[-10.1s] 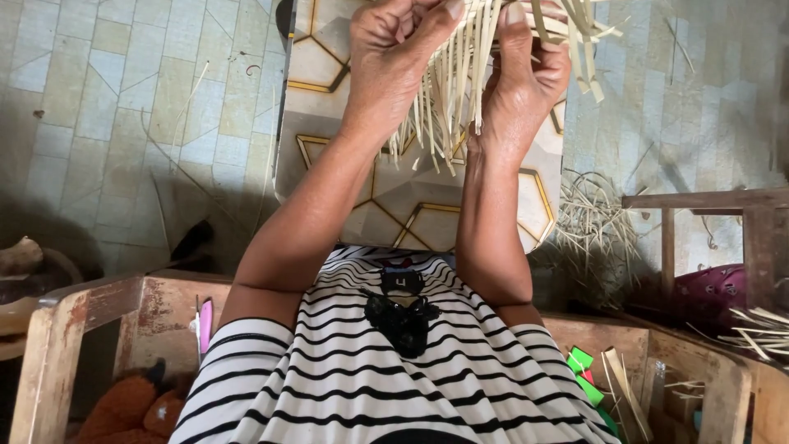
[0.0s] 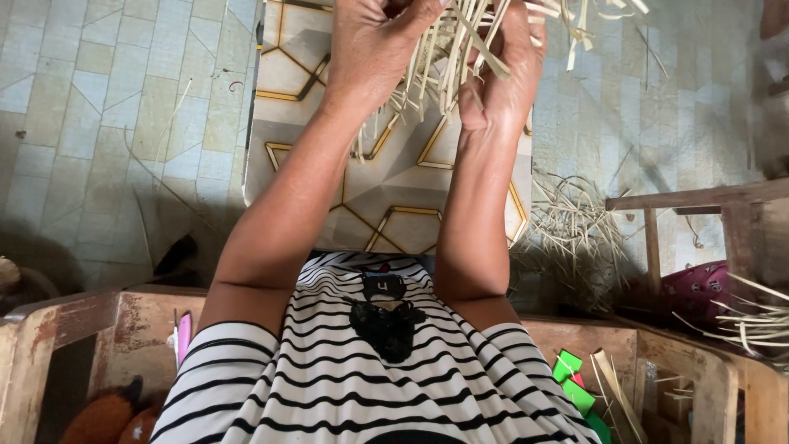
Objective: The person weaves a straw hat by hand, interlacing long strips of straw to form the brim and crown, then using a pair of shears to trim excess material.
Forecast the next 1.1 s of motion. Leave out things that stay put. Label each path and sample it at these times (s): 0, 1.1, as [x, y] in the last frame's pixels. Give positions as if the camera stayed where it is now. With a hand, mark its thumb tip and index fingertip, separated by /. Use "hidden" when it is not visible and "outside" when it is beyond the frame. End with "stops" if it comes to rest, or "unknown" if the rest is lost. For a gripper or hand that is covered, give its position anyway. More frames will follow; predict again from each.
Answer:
woven straw hat: [456, 43] [448, 58]
left hand: outside/[429, 10] [428, 11]/[417, 28]
right hand: outside/[515, 5] [502, 14]/[520, 11]

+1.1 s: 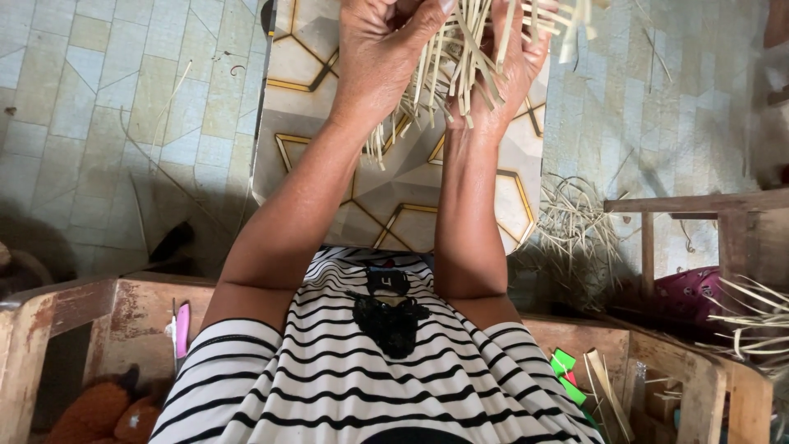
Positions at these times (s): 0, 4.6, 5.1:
woven straw hat: [462, 49] [578, 50] [568, 40]
right hand: [520, 6]/[537, 4] [662, 117]/[652, 105] [654, 105]/[617, 88]

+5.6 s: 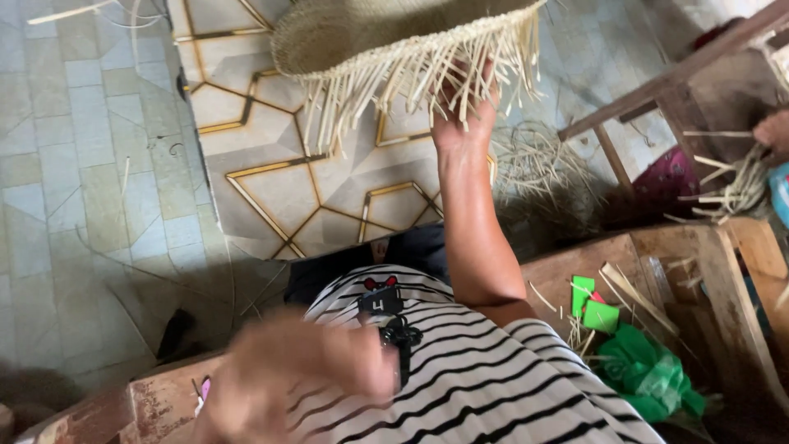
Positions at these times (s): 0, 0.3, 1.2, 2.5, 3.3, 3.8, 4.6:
woven straw hat: [407, 39] [400, 42] [386, 27] [361, 29] [361, 36] stops
left hand: outside/[374, 369] [350, 45]/[365, 23] [355, 43]/[366, 24] [358, 62]/[354, 41] [358, 64]/[359, 61] [353, 57]/[353, 50] [343, 49]/[349, 53]
right hand: [492, 60]/[462, 55] [473, 55]/[447, 59] [397, 71]/[415, 26] [376, 62]/[386, 38] [405, 63]/[401, 45] [375, 55]/[387, 33] [388, 69]/[380, 53]

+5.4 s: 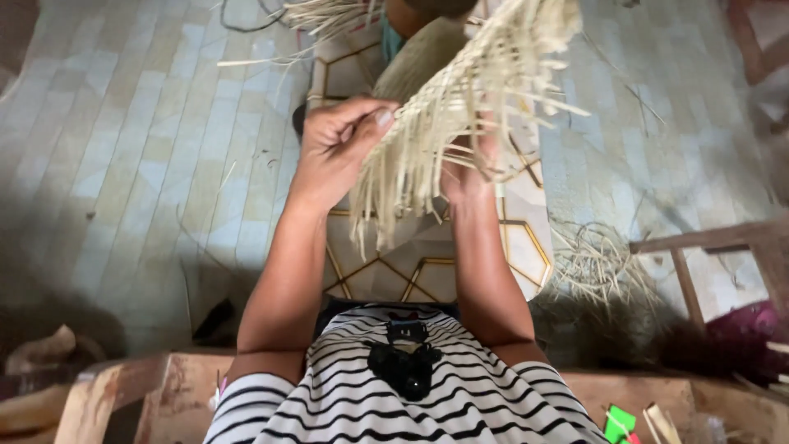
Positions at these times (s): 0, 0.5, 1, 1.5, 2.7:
woven straw hat: [450, 99] [452, 80] [499, 73] [507, 106] [493, 144]
left hand: [390, 120]/[403, 109] [396, 121]/[400, 73] [428, 139]/[424, 104] [462, 158]/[458, 129] [456, 203]/[444, 126]
right hand: [484, 110]/[456, 107] [515, 103]/[483, 82] [558, 105]/[555, 91] [559, 125]/[550, 118] [507, 147]/[535, 136]

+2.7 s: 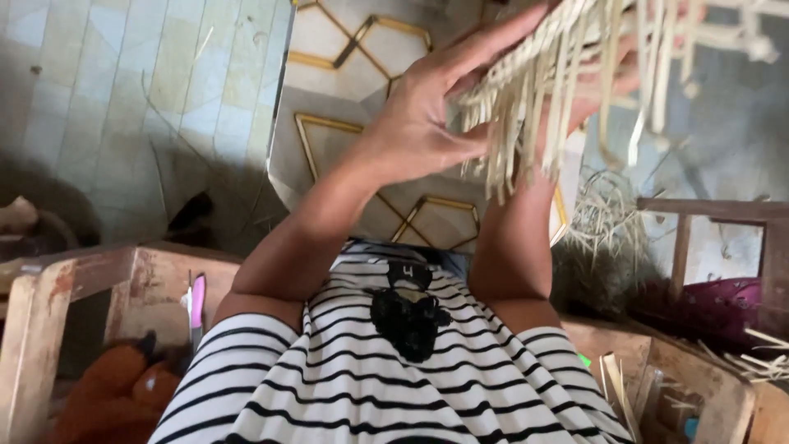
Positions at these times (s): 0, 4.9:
woven straw hat: [567, 55] [547, 83]
left hand: [503, 137]/[528, 15] [536, 69]/[542, 53]
right hand: [573, 61]/[615, 52] [595, 67]/[598, 56]

